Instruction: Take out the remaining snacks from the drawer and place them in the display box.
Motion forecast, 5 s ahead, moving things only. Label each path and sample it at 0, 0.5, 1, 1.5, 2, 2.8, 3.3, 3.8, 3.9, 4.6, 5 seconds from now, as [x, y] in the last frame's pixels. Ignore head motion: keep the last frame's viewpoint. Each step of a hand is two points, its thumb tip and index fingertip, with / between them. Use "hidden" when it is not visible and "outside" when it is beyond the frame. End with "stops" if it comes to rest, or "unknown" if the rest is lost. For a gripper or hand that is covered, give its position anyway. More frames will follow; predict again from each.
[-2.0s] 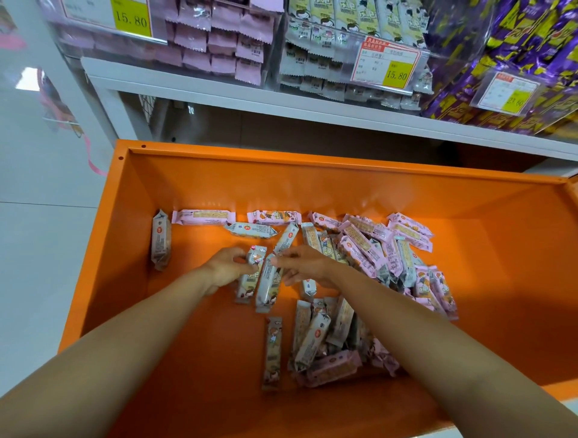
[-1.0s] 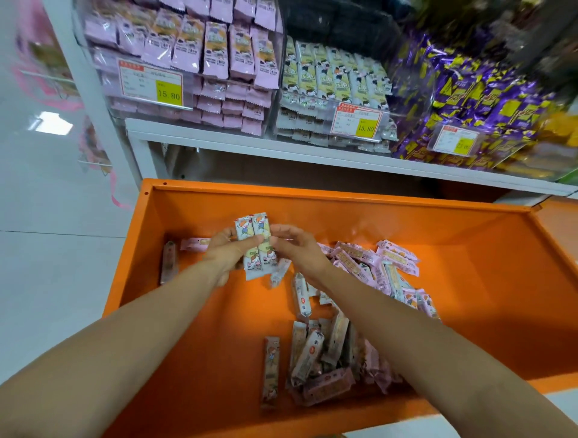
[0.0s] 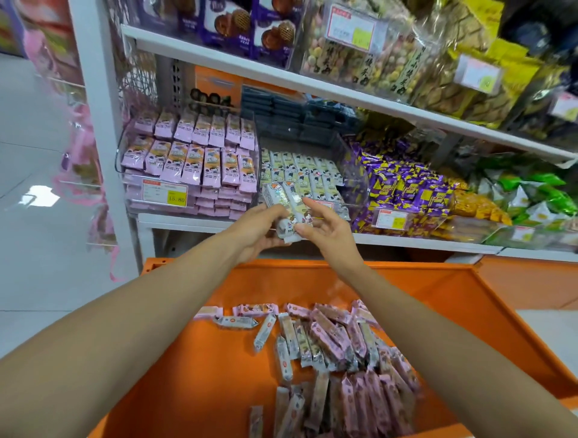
pale green wrapped snack bar: [278, 210] [296, 204] [296, 203] [296, 205] [295, 190] [268, 154] stops
pale green wrapped snack bar: [297, 206] [314, 197] [351, 194] [345, 193] stops
pale green wrapped snack bar: [235, 322] [235, 322] [235, 322] [235, 322] [235, 322] [235, 322] [235, 322] [235, 322] [235, 322] [240, 335] [230, 343]
left hand: [290, 216]/[292, 212] [302, 212]/[299, 209] [302, 205]/[298, 208] [300, 208]/[293, 212] [303, 190]/[297, 200] [256, 194]/[250, 172] [253, 203]/[249, 175] [231, 332]/[242, 312] [232, 338]/[243, 315] [225, 356]/[232, 349] [227, 348]/[221, 338]
right hand: [296, 227]/[302, 200] [322, 210]/[327, 196] [354, 189]/[365, 190] [350, 196]/[351, 207] [299, 212]/[312, 196] [267, 153]/[272, 153] [279, 165]/[269, 160] [263, 307]/[257, 299] [263, 322]/[257, 311] [250, 345]/[258, 333] [255, 352]/[266, 326]

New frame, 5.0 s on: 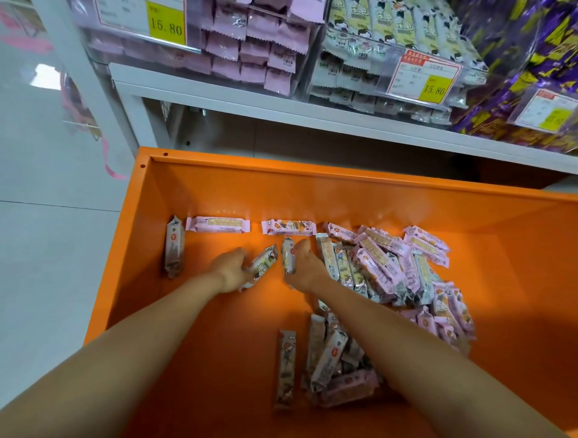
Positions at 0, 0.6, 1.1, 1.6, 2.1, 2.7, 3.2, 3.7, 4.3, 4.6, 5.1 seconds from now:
pale green wrapped snack bar: [259, 267] [263, 248] [264, 223] [290, 192] [405, 5] outside outside outside outside hidden hidden
pale green wrapped snack bar: [289, 256] [280, 245] [283, 216] [313, 192] outside outside outside outside outside hidden hidden
pale green wrapped snack bar: [286, 368] [286, 368] [286, 368] [286, 368] [286, 368] [286, 368] [286, 368] [286, 368] [286, 368] [297, 365] [292, 304]
pale green wrapped snack bar: [323, 288] [323, 288] [323, 288] [323, 288] [323, 288] [323, 288] [323, 288] [323, 288] [323, 288] [320, 283] [306, 280]
left hand: [255, 270]/[248, 257] [265, 265]/[264, 259] [280, 237]/[270, 225] [323, 210]/[309, 203] [338, 31]/outside [323, 33]/outside [321, 30]/outside [295, 200]/[291, 194] [290, 327]/[286, 305] [286, 352]/[283, 307] [288, 301]/[273, 255]
right hand: [287, 276]/[301, 249] [272, 255]/[272, 246] [283, 236]/[287, 219] [305, 230]/[320, 177] [420, 35]/outside outside outside [333, 141]/[324, 137] [312, 280]/[319, 245] [311, 283]/[320, 256] [303, 279]/[310, 263]

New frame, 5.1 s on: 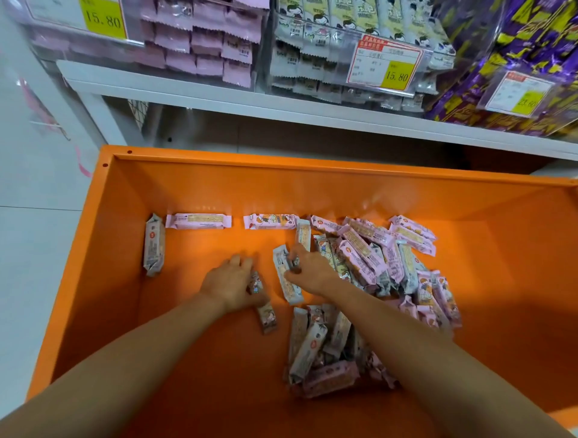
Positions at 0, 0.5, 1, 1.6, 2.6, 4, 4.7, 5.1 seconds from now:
pale green wrapped snack bar: [262, 301] [244, 283] [240, 280] [218, 269] [218, 263] [296, 52] outside outside
pale green wrapped snack bar: [287, 275] [276, 273] [266, 267] [259, 276] [249, 262] [329, 66] outside outside
left hand: [269, 296]/[255, 250] [256, 273]/[221, 254] [249, 276]/[227, 263] [235, 267]/[209, 250] [237, 263]/[226, 262] [308, 46]/[289, 84] [295, 3]/outside [293, 8]/outside
right hand: [285, 274]/[292, 258] [276, 273]/[279, 257] [266, 282]/[278, 259] [288, 266]/[264, 261] [254, 280]/[261, 258] [317, 123]/[345, 56] outside outside

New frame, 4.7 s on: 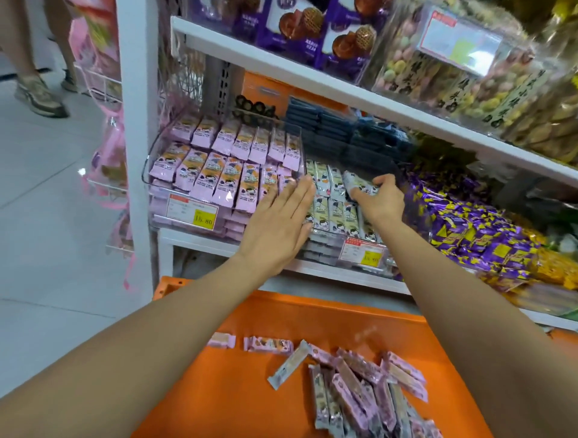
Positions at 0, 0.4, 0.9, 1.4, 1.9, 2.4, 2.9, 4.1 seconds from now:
pale green wrapped snack bar: [289, 365] [289, 365] [289, 365] [289, 365] [293, 360] [256, 380] [250, 394] [240, 379]
pale green wrapped snack bar: [319, 396] [319, 396] [319, 396] [319, 396] [311, 398] [298, 399] hidden [277, 378]
left hand: [309, 220]/[306, 188] [308, 221]/[305, 188] [303, 263]/[309, 240] [270, 374]/[281, 349] [274, 394]/[289, 371] [250, 395]/[248, 377] [246, 379]/[247, 387] [243, 399]/[239, 389]
right hand: [352, 186]/[374, 182] [344, 185]/[360, 186] [344, 241]/[336, 237] [305, 356]/[304, 337] [299, 379]/[299, 368] [298, 398]/[300, 374] [263, 394]/[260, 384] [273, 403]/[286, 377]

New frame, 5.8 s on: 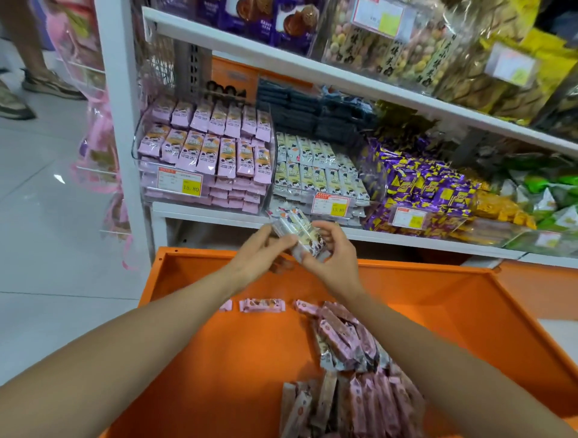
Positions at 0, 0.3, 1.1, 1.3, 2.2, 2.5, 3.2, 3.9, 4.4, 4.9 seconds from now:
pale green wrapped snack bar: [289, 233] [335, 172] [340, 155] stops
pale green wrapped snack bar: [305, 230] [351, 171] [350, 156] [349, 155] [353, 159] stops
pink wrapped snack bar: [262, 305] [262, 305] [262, 305] [262, 305] [262, 305] [262, 305] [251, 323] [245, 333] [243, 319] [234, 293]
pink wrapped snack bar: [307, 308] [307, 308] [307, 308] [307, 308] [307, 308] [307, 308] [288, 319] [268, 327] [262, 318] [250, 290]
left hand: [294, 237]/[288, 235] [285, 198]/[289, 174] [280, 194]/[280, 162] [279, 194]/[279, 163] [284, 313]/[288, 296] [267, 328]/[270, 299] [237, 331]/[239, 314] [227, 334]/[241, 321] [239, 309]/[243, 296] [237, 282]/[230, 280]
right hand: [298, 252]/[310, 226] [343, 183]/[365, 170] [337, 157]/[354, 160] [337, 155]/[350, 167] [317, 277]/[312, 273] [313, 314]/[314, 304] [296, 319]/[291, 307] [263, 317]/[260, 324] [258, 306]/[255, 313] [248, 296]/[241, 284]

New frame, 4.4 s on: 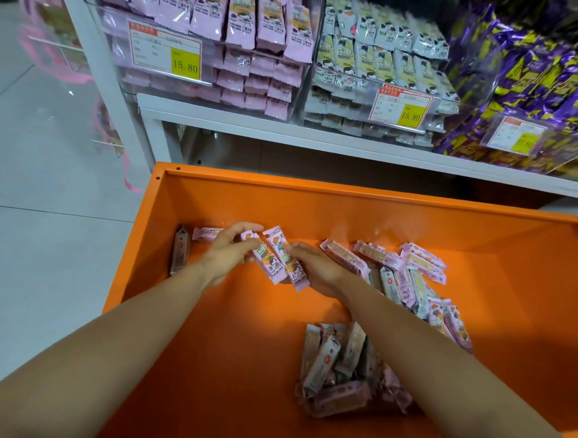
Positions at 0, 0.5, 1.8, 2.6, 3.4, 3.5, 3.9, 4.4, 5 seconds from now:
pink wrapped snack bar: [264, 256] [254, 227] outside outside outside outside hidden hidden hidden
pink wrapped snack bar: [286, 257] [273, 226] outside outside outside outside hidden hidden hidden
pink wrapped snack bar: [209, 234] [209, 234] [209, 234] [209, 234] [209, 234] [209, 234] [224, 234] [249, 243] [257, 262]
pink wrapped snack bar: [345, 257] [345, 257] [345, 257] [345, 257] [345, 257] [345, 257] [334, 250] [305, 249] [295, 272]
left hand: [259, 246]/[264, 232] [256, 215]/[248, 212] outside [96, 40]/outside [247, 244]/[249, 221] [246, 254]/[248, 229] [238, 263]/[237, 230] [249, 268]/[253, 235] [250, 268]/[247, 260]
right hand: [282, 244]/[278, 251] [270, 232]/[262, 217] [200, 5]/outside outside [291, 217]/[286, 213] [299, 243]/[297, 232] [329, 265]/[331, 244] [311, 264]/[306, 247] [293, 269]/[288, 248]

